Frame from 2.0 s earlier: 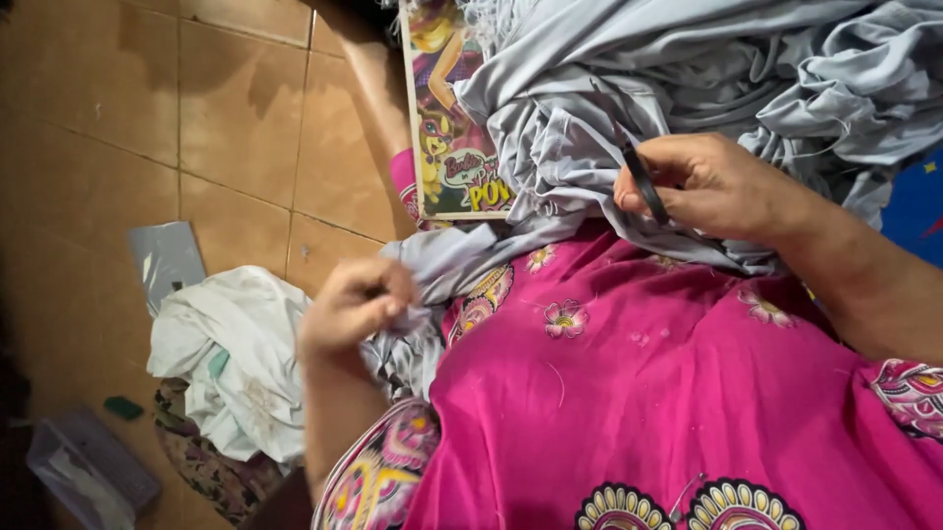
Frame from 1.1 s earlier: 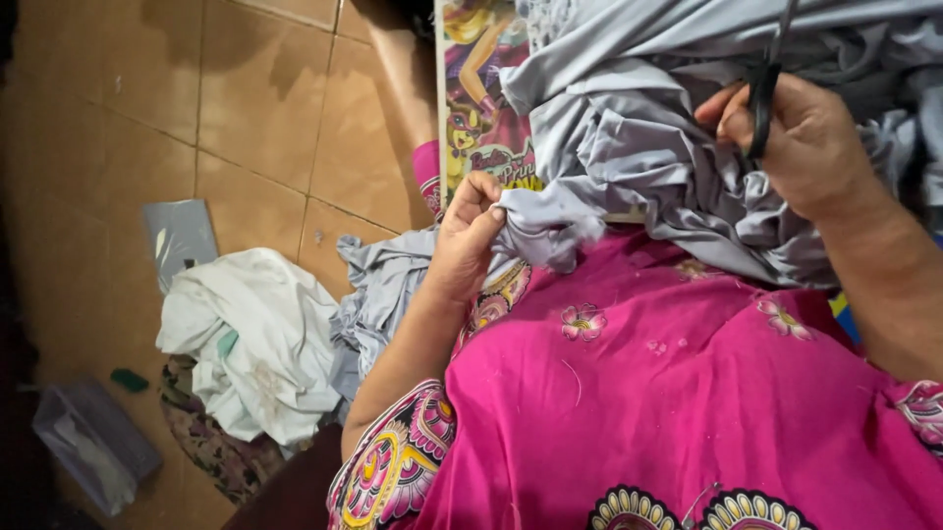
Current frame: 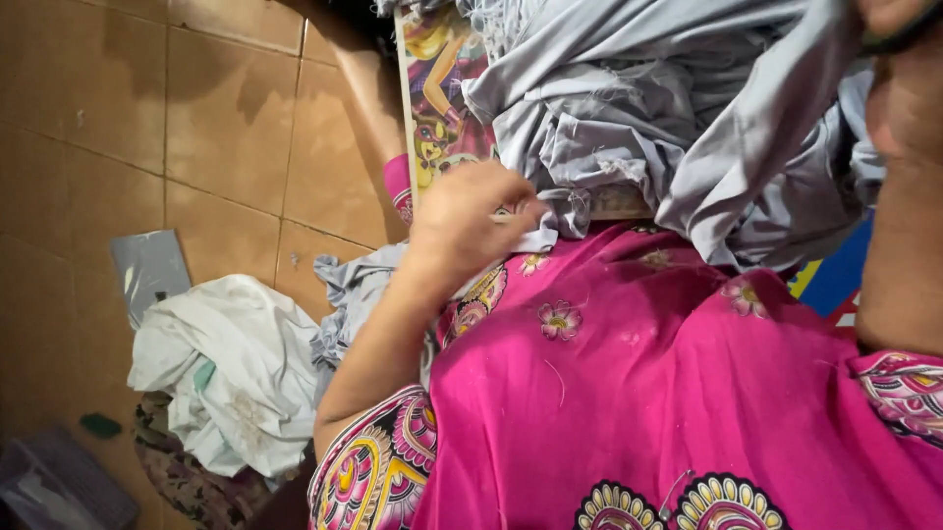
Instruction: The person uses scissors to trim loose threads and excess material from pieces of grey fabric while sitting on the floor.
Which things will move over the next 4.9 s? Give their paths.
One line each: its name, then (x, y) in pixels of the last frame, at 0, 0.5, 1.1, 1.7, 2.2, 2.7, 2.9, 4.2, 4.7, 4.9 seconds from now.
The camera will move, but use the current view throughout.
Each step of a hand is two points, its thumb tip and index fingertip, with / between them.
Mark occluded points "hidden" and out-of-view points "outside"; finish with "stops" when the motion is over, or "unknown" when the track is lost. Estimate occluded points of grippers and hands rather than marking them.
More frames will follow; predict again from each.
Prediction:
black-handled scissors: (899, 32) (785, 106) (615, 193) (582, 238) (601, 209) (588, 206) (586, 204) (587, 208) (607, 204) (614, 202)
grey fabric piece: (560, 218) (581, 202) (581, 222) (566, 228) (558, 221) (532, 196) (535, 194) (536, 198) (547, 215) (553, 213)
left hand: (542, 206)/(526, 204) (537, 218)/(547, 196) (561, 227)/(559, 231) (559, 229)/(560, 228) (564, 227)/(570, 199) (508, 191)/(509, 188) (510, 193)/(512, 193) (525, 206)/(538, 195) (545, 211)/(548, 174) (551, 215)/(542, 177)
right hand: (789, 23)/(804, 14) (710, 129)/(741, 104) (588, 209)/(600, 182) (568, 225)/(579, 199) (574, 212)/(583, 186) (628, 229)/(649, 210) (626, 228)/(649, 203) (621, 225)/(653, 214) (564, 241)/(573, 205) (565, 218)/(580, 189)

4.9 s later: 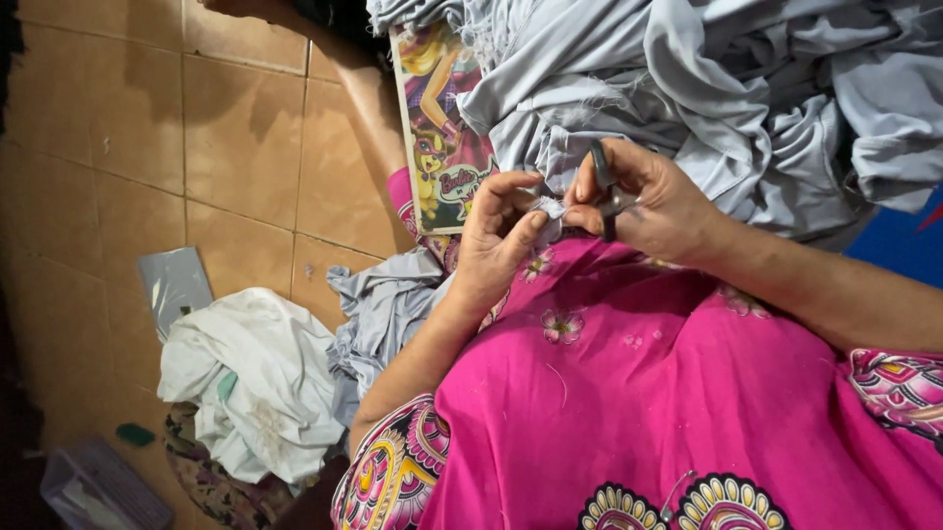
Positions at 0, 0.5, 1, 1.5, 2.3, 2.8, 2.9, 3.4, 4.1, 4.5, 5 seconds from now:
black-handled scissors: (609, 202) (642, 182) (589, 212) (587, 213) (610, 187) (585, 217) (585, 220) outside (657, 191) (715, 117) (721, 112)
grey fabric piece: (550, 215) (542, 211) (520, 212) (526, 222) (562, 213) (522, 220) (535, 228) (410, 312) (441, 179) (380, 298) (380, 298)
grey fabric piece: hidden hidden hidden hidden hidden hidden hidden hidden hidden (627, 166) (584, 162)
left hand: (546, 217)/(536, 180) (533, 217)/(522, 175) (508, 212)/(497, 174) (531, 219)/(518, 175) (558, 225)/(555, 219) (483, 213)/(495, 217) (502, 225)/(513, 235) (358, 272)/(341, 250) (172, 212)/(178, 176) (558, 230)/(558, 190) (497, 135)/(534, 108)
right hand: (561, 220)/(574, 190) (593, 203)/(600, 171) (625, 230)/(644, 208) (622, 230)/(639, 214) (565, 212)/(572, 173) (606, 240)/(633, 222) (596, 240)/(622, 224) (784, 12)/outside (686, 208)/(661, 170) (682, 151)/(694, 103) (669, 146)/(688, 110)

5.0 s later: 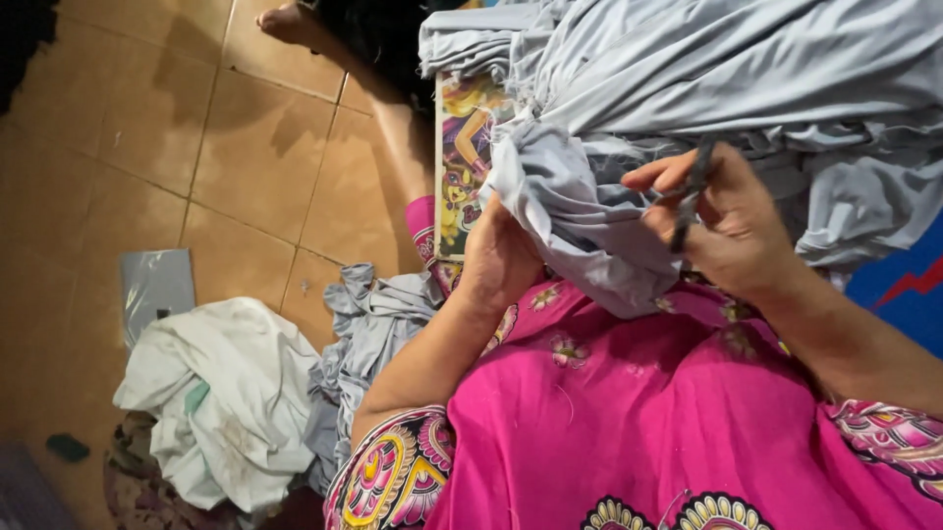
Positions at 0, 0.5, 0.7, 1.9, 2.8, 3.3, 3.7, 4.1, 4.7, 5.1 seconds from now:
black-handled scissors: (693, 191) (704, 174) (643, 225) (701, 214) (612, 252) (690, 215) (658, 203) (653, 204) (660, 236) (688, 186)
grey fabric piece: (575, 221) (506, 211) (532, 198) (562, 198) (538, 194) (539, 208) (545, 204) stops
left hand: (500, 189)/(534, 169) (439, 182)/(469, 159) (486, 190)/(512, 165) (599, 266)/(581, 249) (555, 231)/(559, 245) (530, 209)/(545, 208) (523, 212)/(545, 205) (539, 223)/(563, 212) (520, 215)/(543, 206) (553, 231)/(591, 215)
right hand: (650, 214)/(667, 186) (656, 184)/(681, 160) (602, 240)/(626, 210) (628, 216)/(664, 183) (588, 229)/(602, 226) (638, 236)/(621, 206) (653, 215)/(705, 188) (663, 216)/(705, 188) (660, 254)/(692, 236) (667, 202)/(698, 187)

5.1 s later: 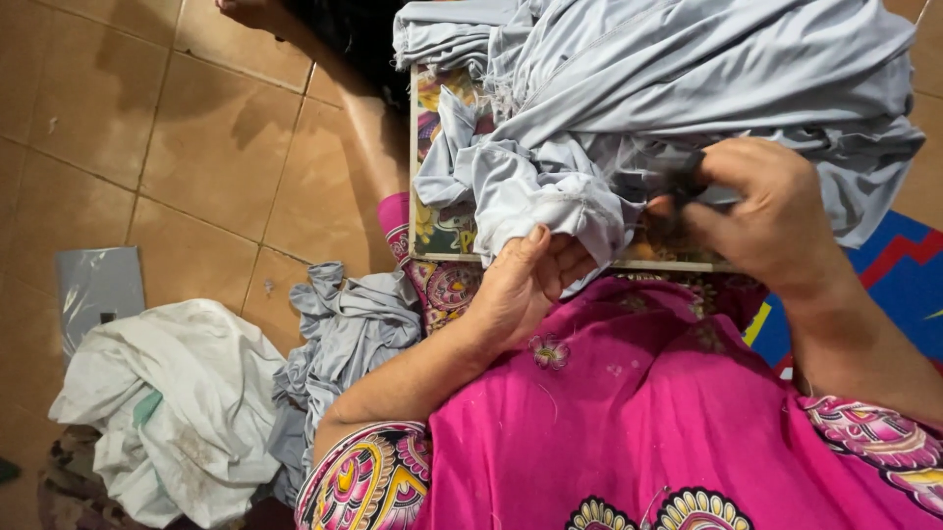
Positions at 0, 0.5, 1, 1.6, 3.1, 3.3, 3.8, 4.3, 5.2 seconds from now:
black-handled scissors: (675, 185) (737, 167) (629, 215) (642, 213) (639, 208) (636, 205) (626, 252) (619, 259) (620, 243)
grey fabric piece: (538, 199) (544, 199) (536, 193) (540, 196) (537, 191) (536, 190) (535, 188) (537, 193) (538, 220)
left hand: (540, 228)/(578, 212) (499, 208)/(529, 194) (475, 196)/(525, 172) (495, 212)/(544, 192) (461, 196)/(511, 175) (470, 199)/(519, 192) (496, 208)/(552, 219) (513, 229)/(564, 243) (499, 199)/(511, 214)
right hand: (654, 201)/(684, 186) (661, 189)/(643, 168) (649, 238)/(674, 226) (650, 227)/(690, 222) (637, 213)/(683, 193) (641, 210)/(694, 193) (600, 233)/(615, 222) (577, 246)/(599, 233) (639, 264)/(663, 247)

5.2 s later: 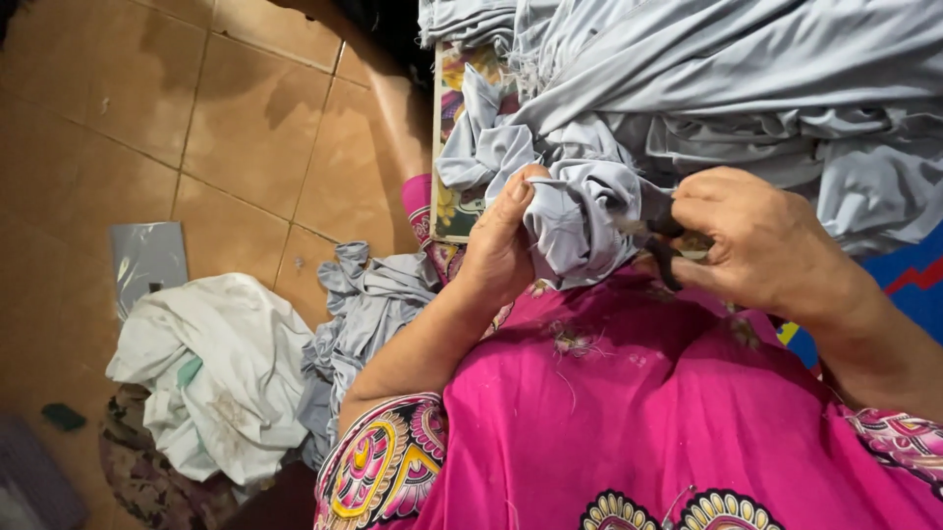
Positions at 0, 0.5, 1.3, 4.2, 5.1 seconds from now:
black-handled scissors: (656, 233) (638, 236) (662, 251) (603, 241) (701, 201)
grey fabric piece: (567, 206) (573, 211) (581, 211) (453, 229) (480, 225)
left hand: (527, 184)/(540, 200) (537, 207)/(552, 220) (598, 247)/(595, 237) (310, 342)/(316, 322) (458, 130)/(432, 131)
right hand: (675, 256)/(703, 239) (669, 255)/(698, 236) (635, 243)/(643, 223) (635, 250)/(638, 237) (694, 225)/(682, 227)

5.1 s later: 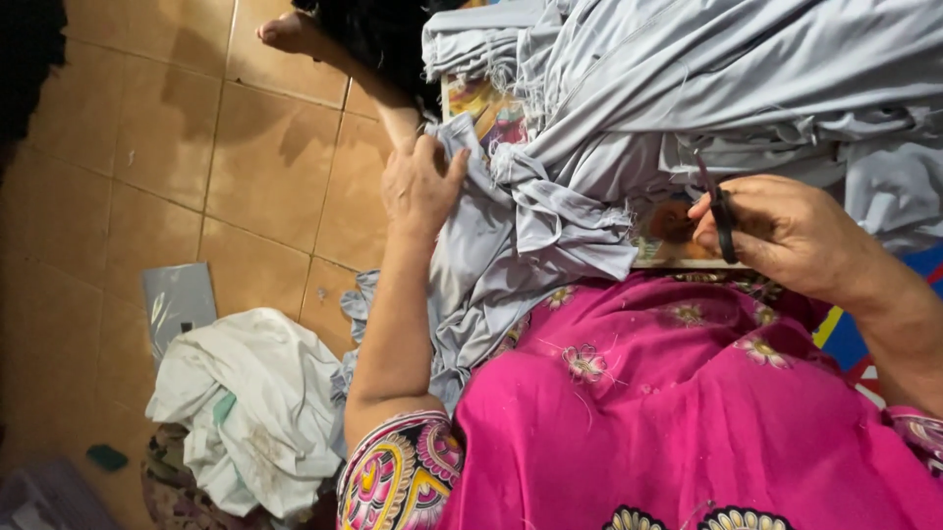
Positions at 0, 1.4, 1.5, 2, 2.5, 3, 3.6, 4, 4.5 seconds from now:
black-handled scissors: (716, 209) (655, 222) (654, 225) (658, 208) (630, 227) (636, 232) (659, 227) (631, 255) (653, 236)
grey fabric piece: (494, 243) (556, 201) (557, 199) (556, 204) (552, 200) (555, 199) (562, 202) (564, 203) (567, 227)
left hand: (465, 153)/(440, 155) (601, 250)/(607, 235) (608, 252)/(614, 234) (592, 240)/(595, 230) (563, 220)/(569, 208) (572, 227)/(576, 214) (598, 237)/(590, 238) (607, 257)/(607, 249) (557, 212)/(562, 205)
right hand: (711, 234)/(698, 235) (619, 233)/(624, 196) (623, 233)/(628, 200) (638, 227)/(631, 192) (666, 249)/(700, 234) (677, 249)/(716, 236) (627, 244)/(636, 221) (623, 249)/(624, 227) (653, 255)/(684, 242)

